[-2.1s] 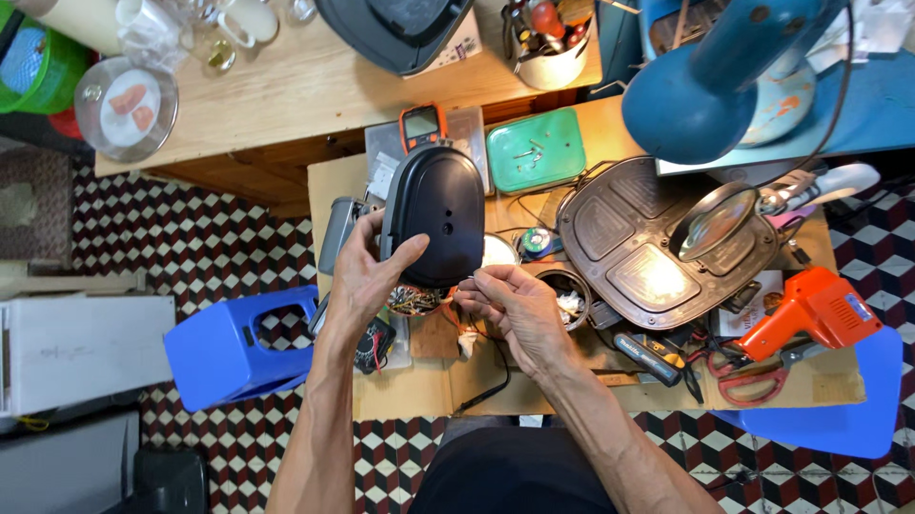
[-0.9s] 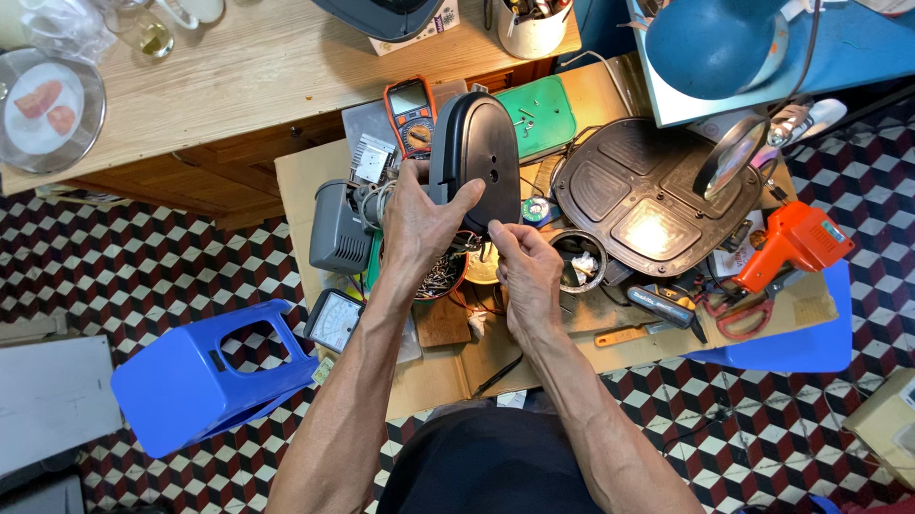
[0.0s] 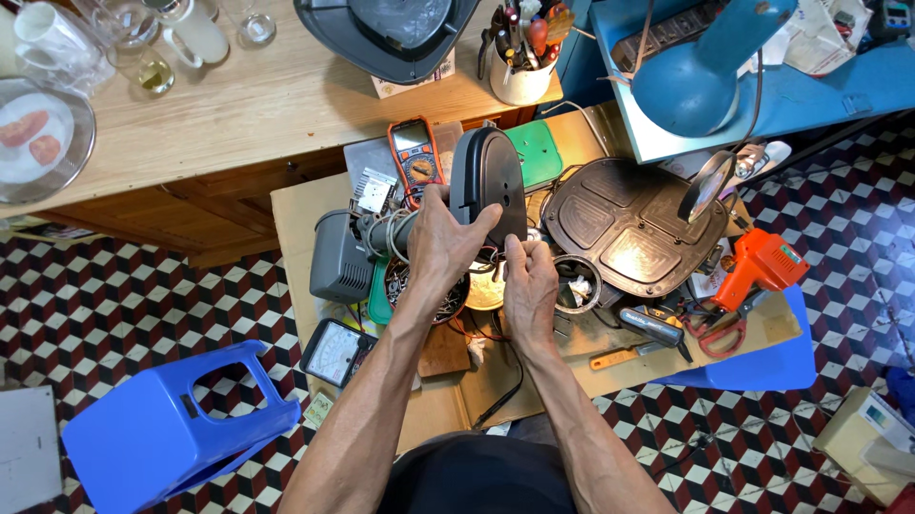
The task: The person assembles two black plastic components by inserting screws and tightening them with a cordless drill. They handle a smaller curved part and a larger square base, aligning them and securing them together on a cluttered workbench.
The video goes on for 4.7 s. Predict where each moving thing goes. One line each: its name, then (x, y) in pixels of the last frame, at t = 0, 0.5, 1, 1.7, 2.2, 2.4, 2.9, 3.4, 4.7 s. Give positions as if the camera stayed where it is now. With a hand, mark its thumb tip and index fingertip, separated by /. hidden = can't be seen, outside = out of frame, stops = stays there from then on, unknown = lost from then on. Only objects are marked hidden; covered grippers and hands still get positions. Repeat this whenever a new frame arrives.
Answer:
grey fan body with black oval end: (469, 193) (471, 197) (477, 199) (481, 198) (487, 195) (487, 193) (493, 194) (490, 191) (488, 188)
small metal screw: hidden hidden hidden hidden hidden hidden (528, 250) (513, 183) hidden
right hand: (513, 239)/(511, 263) (509, 237)/(508, 262) (511, 237)/(509, 259) (512, 255)/(511, 262) (515, 254)/(516, 254) (518, 256)/(522, 253) (531, 249)/(530, 252) (521, 186)/(515, 189) (520, 183)/(516, 181)

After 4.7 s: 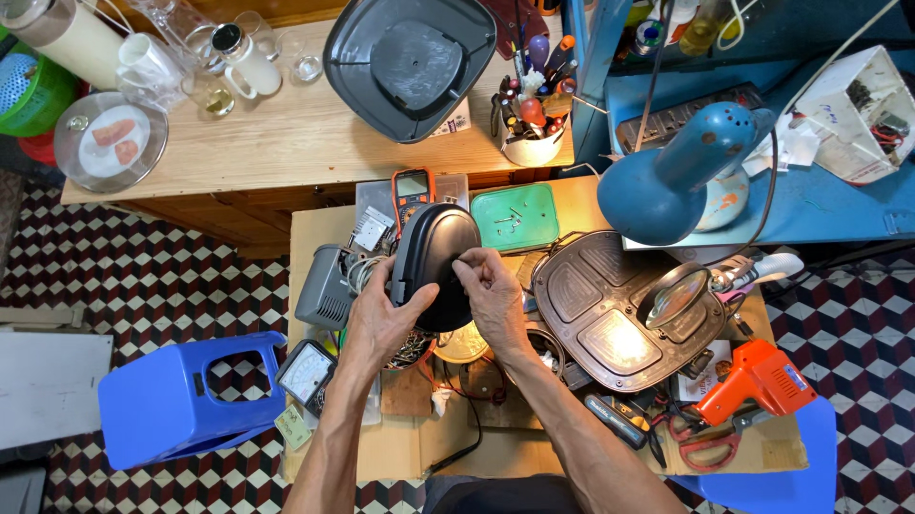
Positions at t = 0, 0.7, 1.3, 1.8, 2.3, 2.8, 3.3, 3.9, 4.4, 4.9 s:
small metal screw: hidden hidden hidden (459, 264) (462, 263) (465, 263) (450, 327) (441, 324) stops
right hand: (457, 266)/(458, 261) (510, 265)/(493, 266) (557, 280)/(519, 272) (471, 272)/(471, 267) (456, 267)/(461, 268) (472, 266)/(473, 267) (458, 331)/(459, 333) (445, 328)/(453, 331) (445, 327)/(455, 332) (496, 309)/(475, 322)

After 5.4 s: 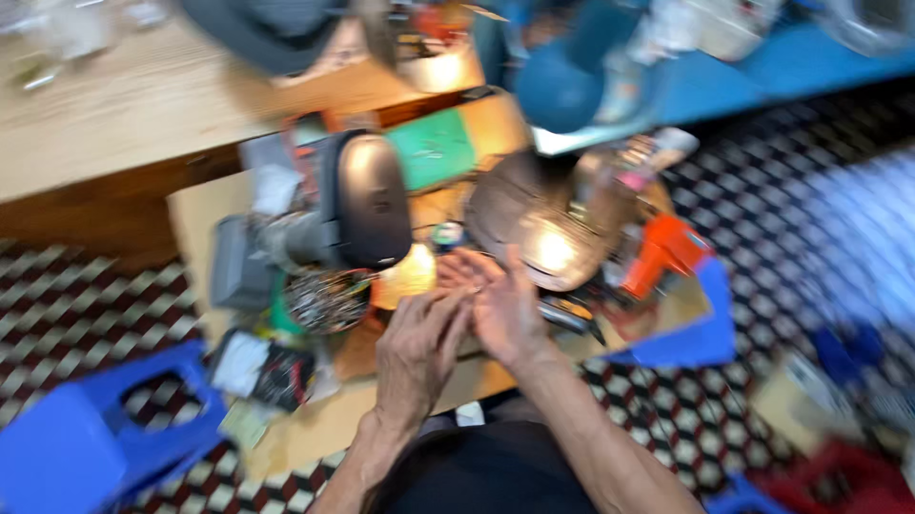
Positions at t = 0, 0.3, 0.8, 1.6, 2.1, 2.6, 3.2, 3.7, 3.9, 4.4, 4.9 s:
brown ribbed base plate: (540, 221) (540, 221) (540, 221) (584, 194) (563, 186) (505, 123) stops
yellow and black cordless drill: (568, 313) (568, 313) (568, 313) (568, 313) (568, 313) (568, 313) (599, 242) (729, 315) (725, 306) (653, 265) (645, 242)
small metal screw: hidden (504, 316) (490, 307) hidden hidden hidden hidden hidden hidden (444, 257) (433, 229)
left hand: (459, 314)/(453, 289) (495, 330)/(497, 312) (480, 307)/(483, 308) (515, 350)/(517, 352) (511, 348)/(514, 352) (499, 361)/(499, 364) (502, 354)/(500, 347) (533, 285)/(541, 295) (517, 264)/(525, 270) (431, 255)/(449, 243) (420, 226)/(434, 224)
right hand: (517, 246)/(459, 253) (545, 284)/(489, 274) (602, 318)/(599, 318) (581, 236)/(581, 242) (572, 243)/(578, 244) (554, 218)/(548, 217) (567, 269)/(567, 270) (686, 344)/(685, 313) (677, 331)/(669, 298) (626, 301)/(614, 277) (604, 280)/(595, 261)

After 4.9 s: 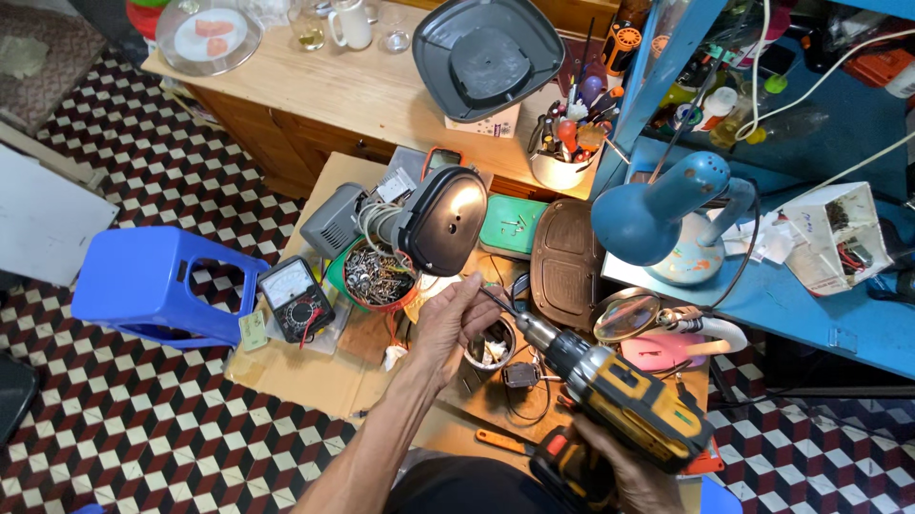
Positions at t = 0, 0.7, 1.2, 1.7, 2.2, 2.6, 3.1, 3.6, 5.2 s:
grey fan body with black oval end: (425, 221) (433, 229) (431, 232) (430, 229) (431, 232) (433, 233) (433, 235) (436, 236) (424, 223)
yellow and black cordless drill: (626, 404) (584, 311) (578, 299) (574, 280) (572, 270) (572, 273) (568, 276) (568, 289) (570, 339)
small metal screw: (479, 287) (468, 225) (464, 222) (463, 216) (464, 220) hidden hidden hidden hidden
left hand: (471, 277)/(483, 285) (440, 217)/(411, 177) (446, 232)/(416, 202) (445, 229)/(424, 205) (444, 235)/(426, 210) (446, 233)/(428, 208) (445, 236)/(427, 207) (450, 235)/(434, 209) (506, 401)/(504, 366)
right hand: (583, 424)/(588, 406) (553, 322)/(549, 307) (547, 311)/(540, 298) (543, 297)/(539, 289) (538, 290)/(535, 286) (536, 291)/(532, 297) (532, 296)/(530, 298) (537, 312)/(537, 308) (537, 360)/(539, 353)

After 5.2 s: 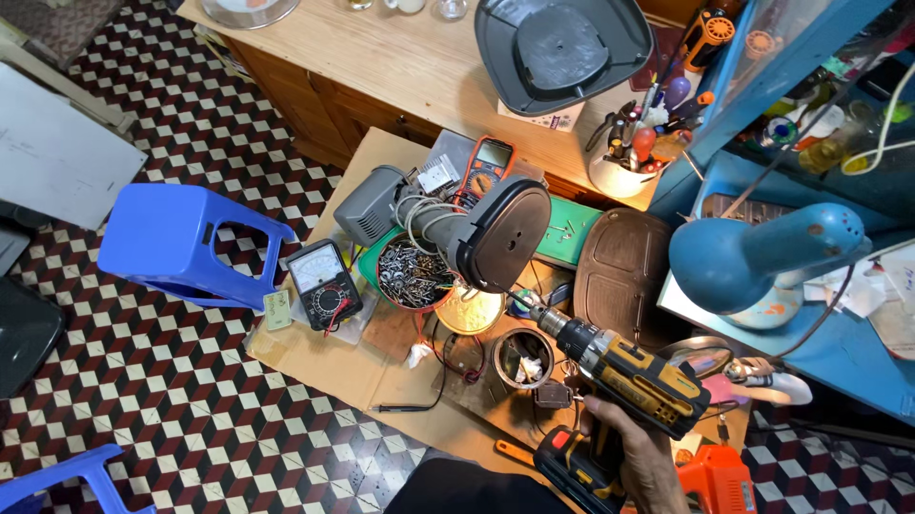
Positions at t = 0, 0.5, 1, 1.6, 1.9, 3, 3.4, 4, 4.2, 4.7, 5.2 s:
yellow and black cordless drill: (632, 385) (633, 390) (634, 391) (609, 402) (633, 391) (637, 377) (634, 376) (611, 391) (627, 398) outside (660, 473)
left hand: (545, 431)/(545, 392) (461, 305)/(437, 251) (493, 297)/(445, 242) (486, 293)/(457, 258) (485, 290)/(459, 258) (484, 291)/(462, 261) (484, 290)/(461, 261) (507, 305)/(504, 279) (488, 299)/(484, 278) (474, 341)/(468, 324) (455, 413)/(456, 407)
right hand: (590, 402)/(591, 391) (589, 410)/(591, 400) (588, 411)/(588, 402) (587, 438)/(593, 409) (588, 405)/(592, 394) (587, 391)/(591, 395) (585, 392)/(587, 389) (568, 403)/(578, 376) (569, 411)/(573, 395) outside/(626, 508) (626, 454)/(614, 436)

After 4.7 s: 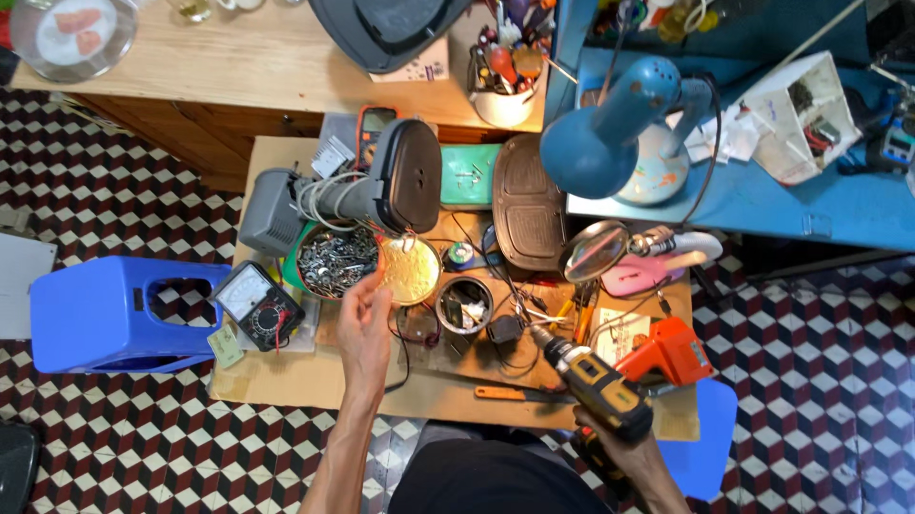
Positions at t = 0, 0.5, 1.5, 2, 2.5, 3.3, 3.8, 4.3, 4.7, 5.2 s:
yellow and black cordless drill: (600, 390) (594, 349) hidden hidden (562, 342) stops
large dark square plastic base: (389, 20) (389, 20) outside outside (198, 37) (197, 146) (153, 218) (87, 301) (18, 188) (344, 134)
left hand: (383, 292)/(379, 280) (404, 367)/(408, 362) (306, 251)/(321, 259) (193, 97)/(210, 80) (217, 128)/(244, 115) (184, 174)/(235, 168) (137, 243)/(179, 226) outside/(46, 299) (278, 295)/(275, 276) (391, 274)/(389, 259)
right hand: (578, 412)/(580, 391) (574, 346)/(562, 335) (413, 52)/(416, 68) (376, 76)/(370, 80) (377, 179)/(376, 170) (379, 272)/(367, 210) (330, 301)/(292, 261) (235, 356)/(203, 326) (286, 310)/(248, 255) (404, 267)/(422, 251)

